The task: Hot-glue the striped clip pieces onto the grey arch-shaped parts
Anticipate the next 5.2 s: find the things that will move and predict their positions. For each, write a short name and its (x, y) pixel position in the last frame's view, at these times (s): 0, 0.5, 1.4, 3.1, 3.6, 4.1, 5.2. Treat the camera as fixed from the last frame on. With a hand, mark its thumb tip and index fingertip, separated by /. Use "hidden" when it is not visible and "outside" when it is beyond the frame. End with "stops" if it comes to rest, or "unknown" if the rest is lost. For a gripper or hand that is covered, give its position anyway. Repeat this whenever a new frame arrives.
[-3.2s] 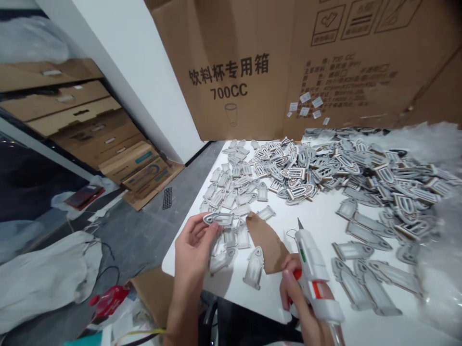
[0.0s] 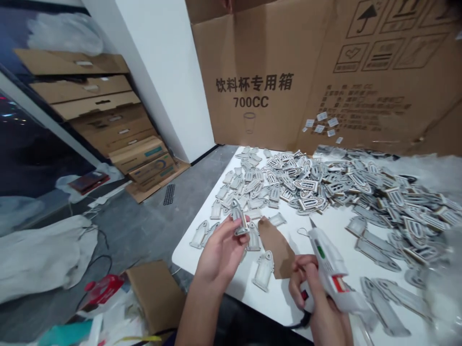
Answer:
white hot glue gun: (331, 265) (315, 270) (289, 278) (292, 280) (293, 281) hidden (308, 308)
grey arch-shaped part: (239, 218) (243, 229) (256, 231) (255, 233) (256, 233) (265, 243) (272, 252)
left hand: (245, 221)/(238, 220) (245, 233)/(241, 224) (255, 235)/(253, 229) (255, 237)/(254, 230) (255, 237)/(254, 229) (264, 249)/(263, 240) (272, 257)/(273, 250)

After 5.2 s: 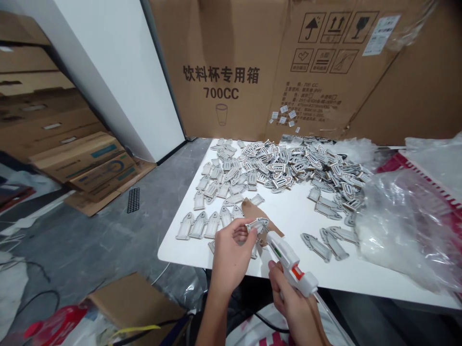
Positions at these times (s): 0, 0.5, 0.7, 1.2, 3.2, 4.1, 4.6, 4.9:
white hot glue gun: (289, 259) (289, 258) (288, 257) (288, 254) (291, 237) (278, 246) stops
grey arch-shaped part: (256, 227) (256, 226) (255, 225) (253, 223) (228, 220) (237, 220) stops
left hand: (258, 227)/(258, 223) (257, 227)/(257, 221) (256, 227)/(257, 221) (253, 224)/(254, 218) (231, 218)/(227, 207) (242, 218)/(240, 213) stops
right hand: (269, 261)/(279, 290) (267, 258)/(277, 286) (267, 258)/(276, 286) (269, 253)/(274, 280) (277, 242)/(271, 254) (263, 251)/(261, 256) (262, 252)/(263, 259) (264, 250)/(268, 262)

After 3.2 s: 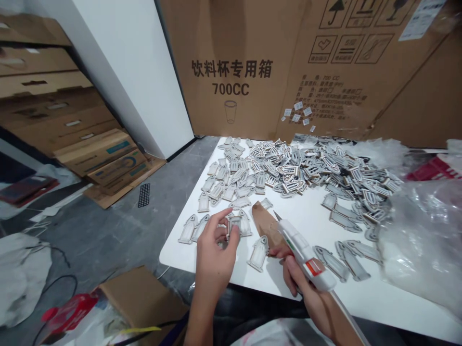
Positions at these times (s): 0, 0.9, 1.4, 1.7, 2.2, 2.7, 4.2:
white hot glue gun: (303, 252) (288, 261) stops
grey arch-shaped part: (232, 227) (243, 227) stops
left hand: (237, 225)/(233, 212) (248, 226)/(246, 220) stops
right hand: (287, 256)/(279, 268) (270, 265)/(268, 270) (269, 267)/(270, 273) (272, 264)/(275, 277) (270, 259)/(283, 280) (268, 265)/(275, 277) (269, 263)/(283, 279)

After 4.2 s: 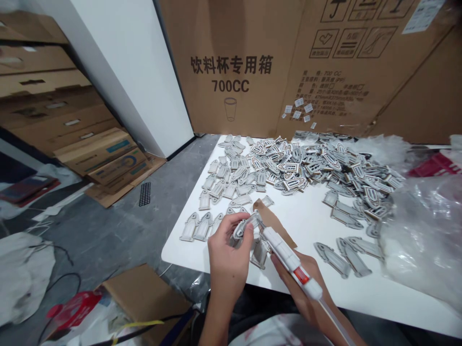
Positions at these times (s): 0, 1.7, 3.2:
grey arch-shaped part: (245, 225) (245, 225) (227, 226)
left hand: (251, 223)/(249, 218) (249, 224)/(252, 220) (237, 218)/(232, 214)

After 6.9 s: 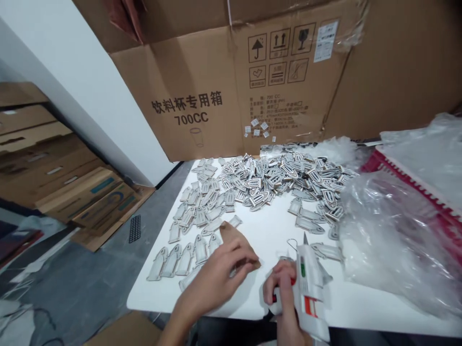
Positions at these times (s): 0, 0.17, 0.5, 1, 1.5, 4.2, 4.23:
white hot glue gun: (309, 286) (315, 292) (326, 302) (295, 276) (250, 266) (241, 278) (241, 278)
grey arch-shaped part: (287, 261) (287, 261) (294, 270) (226, 246) (186, 249) (204, 246) (204, 246)
left hand: (250, 265)/(260, 267) (266, 272)/(282, 264) (287, 277)/(290, 261) (229, 245)/(232, 242) (188, 244)/(189, 239) (204, 249)/(204, 243) (204, 249)/(204, 243)

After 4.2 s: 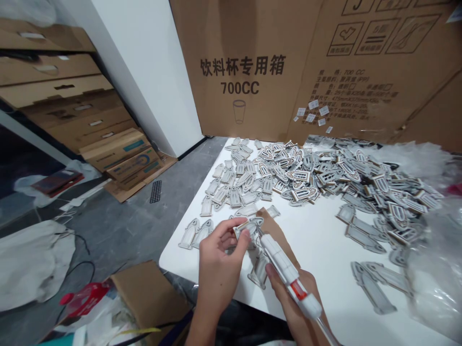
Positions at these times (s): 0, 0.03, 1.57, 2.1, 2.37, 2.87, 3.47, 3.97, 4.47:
white hot glue gun: (287, 271) (287, 271) (289, 274) (288, 272) (295, 264) (307, 251) (295, 256) (285, 261) (286, 261)
grey arch-shaped part: (248, 227) (248, 227) (250, 226) (249, 227) (233, 225) (232, 226) (233, 235) (229, 230) (233, 226)
left hand: (250, 230)/(246, 223) (250, 230)/(246, 223) (251, 230)/(248, 223) (250, 230)/(248, 222) (235, 226)/(231, 218) (231, 225)/(222, 220) (239, 228)/(234, 215) (237, 227)/(237, 217) (241, 230)/(235, 215)

